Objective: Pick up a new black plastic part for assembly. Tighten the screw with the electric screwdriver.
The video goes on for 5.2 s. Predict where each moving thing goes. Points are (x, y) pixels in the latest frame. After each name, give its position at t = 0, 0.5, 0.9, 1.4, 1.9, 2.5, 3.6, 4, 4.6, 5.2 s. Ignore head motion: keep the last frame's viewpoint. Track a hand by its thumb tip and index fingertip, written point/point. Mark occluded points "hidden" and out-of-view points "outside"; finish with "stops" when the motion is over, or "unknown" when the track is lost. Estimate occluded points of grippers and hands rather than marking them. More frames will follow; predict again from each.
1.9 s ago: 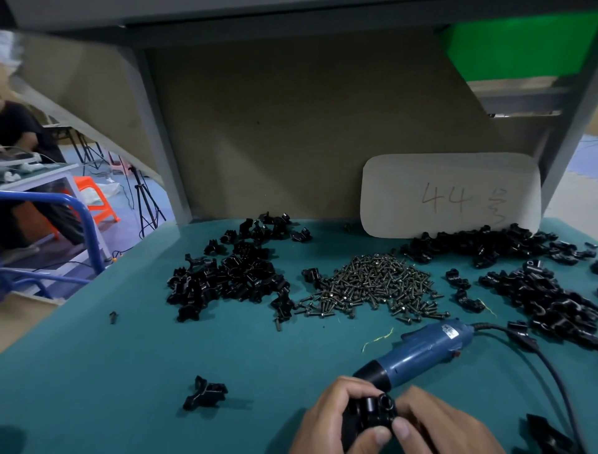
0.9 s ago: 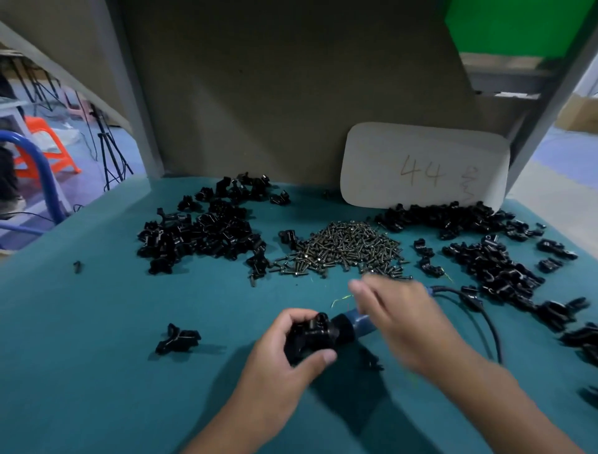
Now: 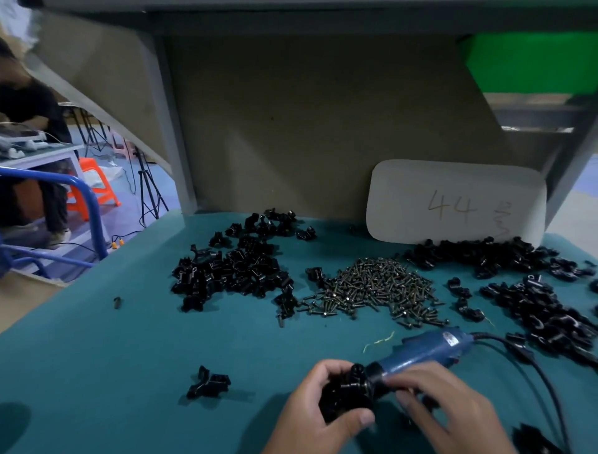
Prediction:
black plastic clamp assembly: (348, 394) (354, 404) (359, 408) (357, 408) (359, 408) (362, 417) (363, 414) (363, 411) (357, 406) (338, 385)
small metal screw: (409, 392) (387, 409) (392, 418) (391, 410) (394, 420) (396, 422) (398, 418) (396, 416) (389, 415) (355, 381)
left hand: (383, 420)/(361, 376) (397, 435)/(370, 383) (396, 434)/(365, 385) (386, 439)/(363, 385) (388, 442)/(362, 382) outside/(368, 393) (392, 443)/(367, 386) (387, 444)/(365, 387) (388, 436)/(365, 384) (362, 400)/(345, 365)
right hand: (394, 404)/(382, 388) (396, 440)/(383, 439) (377, 423)/(400, 419) (379, 415)/(402, 419) (404, 437)/(406, 437) (387, 415)/(412, 432) (401, 424)/(398, 436) (399, 429)/(405, 426) (404, 426)/(401, 414) (427, 344)/(428, 387)

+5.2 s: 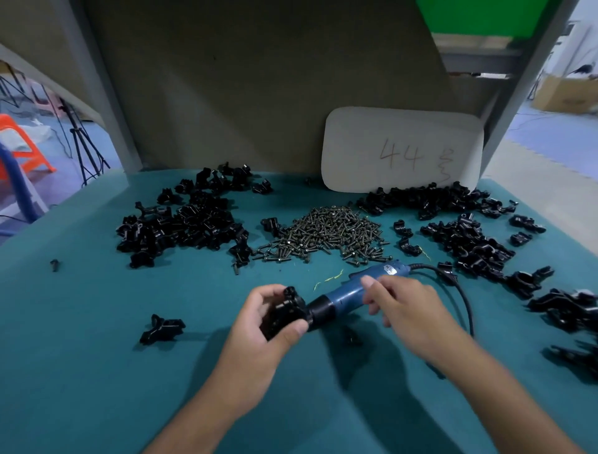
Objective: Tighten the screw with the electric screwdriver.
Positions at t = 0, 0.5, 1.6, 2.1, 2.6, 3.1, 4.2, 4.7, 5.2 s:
blue electric screwdriver: (352, 294) (351, 296) (444, 259) (448, 267) (446, 280) (440, 289) (451, 282) (448, 284) (446, 285)
black plastic clamp assembly: (285, 315) (253, 296) (290, 322) (296, 328) (298, 330) (298, 334) (295, 325) stops
small metal screw: (299, 309) (277, 291) (316, 324) (321, 332) (320, 334) (320, 338) (314, 333) hidden hidden
left hand: (306, 324)/(291, 297) (272, 299)/(259, 276) (308, 332)/(297, 314) (313, 339)/(304, 321) (318, 339)/(306, 319) (317, 348)/(304, 322) (306, 343)/(305, 307) (311, 348)/(309, 304) (308, 348)/(301, 298)
right hand: (364, 272)/(365, 308) (357, 275)/(358, 284) (437, 219)/(450, 219) (446, 230)/(455, 228) (448, 244)/(454, 250) (450, 252)/(453, 258) (460, 242)/(466, 241) (457, 246)/(458, 249) (455, 248)/(456, 251)

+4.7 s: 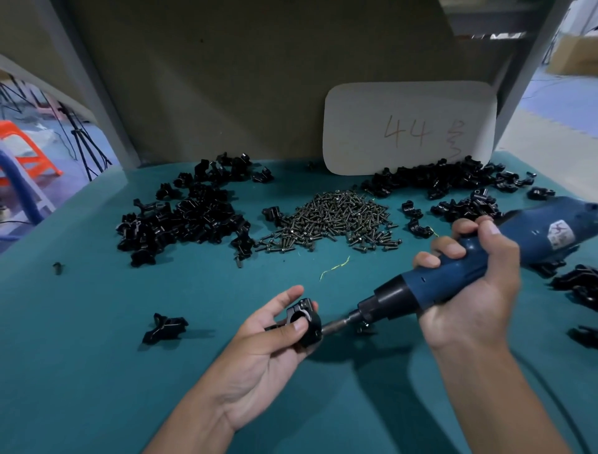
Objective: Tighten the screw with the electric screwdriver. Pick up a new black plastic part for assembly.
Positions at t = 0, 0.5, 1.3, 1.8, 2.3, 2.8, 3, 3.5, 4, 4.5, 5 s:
blue electric screwdriver: (463, 267) (462, 268) (482, 269) (446, 263) (375, 257) (373, 269) stops
black plastic clamp assembly: (302, 323) (301, 322) (317, 328) (275, 306) (282, 308) (292, 319) (293, 320) (381, 306) hidden hidden hidden
left hand: (317, 343)/(314, 295) (313, 343)/(305, 289) (323, 334)/(326, 299) (304, 319)/(289, 285) (313, 319)/(296, 283) (312, 315)/(314, 291) (315, 317)/(311, 301) (283, 305)/(302, 288) unknown
right hand: (473, 225)/(474, 228) (471, 228)/(472, 230) (498, 227)/(497, 215) (471, 223)/(468, 234) (380, 240)/(387, 252) (385, 252)/(398, 281) (298, 328)/(308, 306) (395, 319)/(395, 295) unknown

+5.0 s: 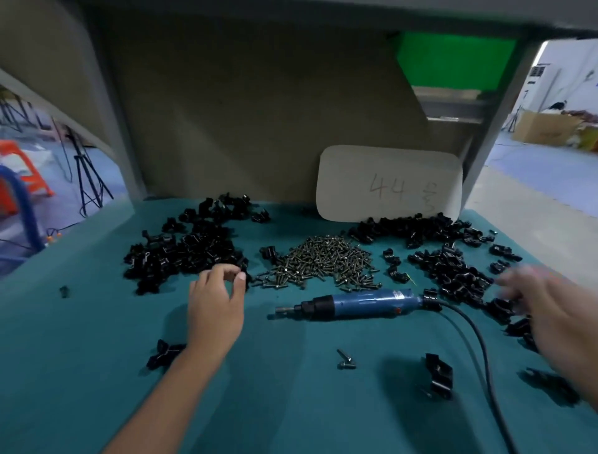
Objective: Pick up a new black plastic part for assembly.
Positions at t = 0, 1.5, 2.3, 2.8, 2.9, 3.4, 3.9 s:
black plastic clamp body: hidden (292, 346) (311, 347) (302, 349) (303, 352) (296, 342) (299, 348)
small black plastic clamp cap: hidden (335, 342) (345, 344) (338, 348) (337, 346) (337, 338) (322, 338)

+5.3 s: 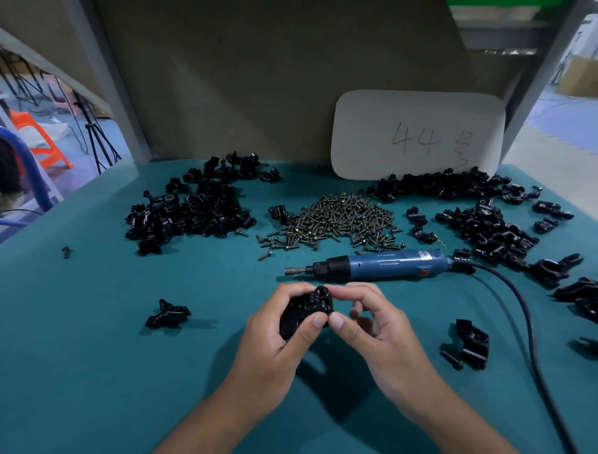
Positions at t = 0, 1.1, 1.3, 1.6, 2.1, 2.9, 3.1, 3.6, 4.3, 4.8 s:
small black plastic clamp cap: (323, 301) (315, 296) (317, 296) (320, 299) (324, 304) (325, 304) (327, 306) stops
small metal screw: hidden (338, 224) (353, 288) (336, 309) (338, 310) (340, 306) (338, 309) (340, 309) (342, 314) (341, 315)
left hand: (322, 310)/(319, 291) (317, 310)/(312, 284) (319, 313)/(316, 285) (322, 318)/(319, 287) (328, 325)/(324, 290) (325, 318)/(319, 293) (325, 319)/(322, 296) (325, 317)/(324, 295) (330, 319)/(328, 299) (329, 319)/(327, 300)
right hand: (330, 322)/(320, 295) (335, 226)/(336, 223) (354, 300)/(351, 291) (335, 311)/(338, 312) (341, 311)/(342, 306) (350, 310)/(347, 301) (346, 312)/(345, 304) (345, 313)/(348, 304) (341, 319)/(350, 316) (340, 321)/(342, 321)

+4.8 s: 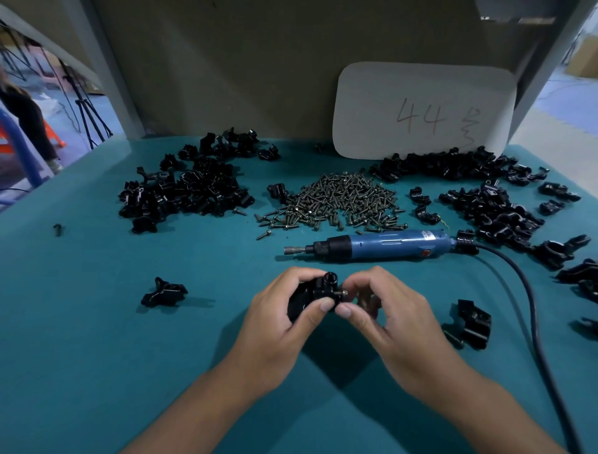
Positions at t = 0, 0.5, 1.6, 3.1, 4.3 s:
black plastic clamp body: (309, 297) (316, 305) (312, 300) (286, 272) (307, 290)
small black plastic clamp cap: (331, 286) (339, 296) (335, 291) (303, 260) (325, 279)
small metal screw: (343, 294) (349, 300) (345, 296) (303, 247) (317, 274)
small metal screw: hidden hidden hidden (338, 268) (340, 288)
left hand: (330, 298)/(328, 279) (340, 306)/(338, 287) (333, 301)/(331, 282) (313, 280)/(302, 258) (334, 303)/(329, 278)
right hand: (341, 299)/(343, 300) (348, 298)/(366, 324) (348, 304)/(354, 307) (347, 278)/(347, 280) (344, 290)/(350, 304)

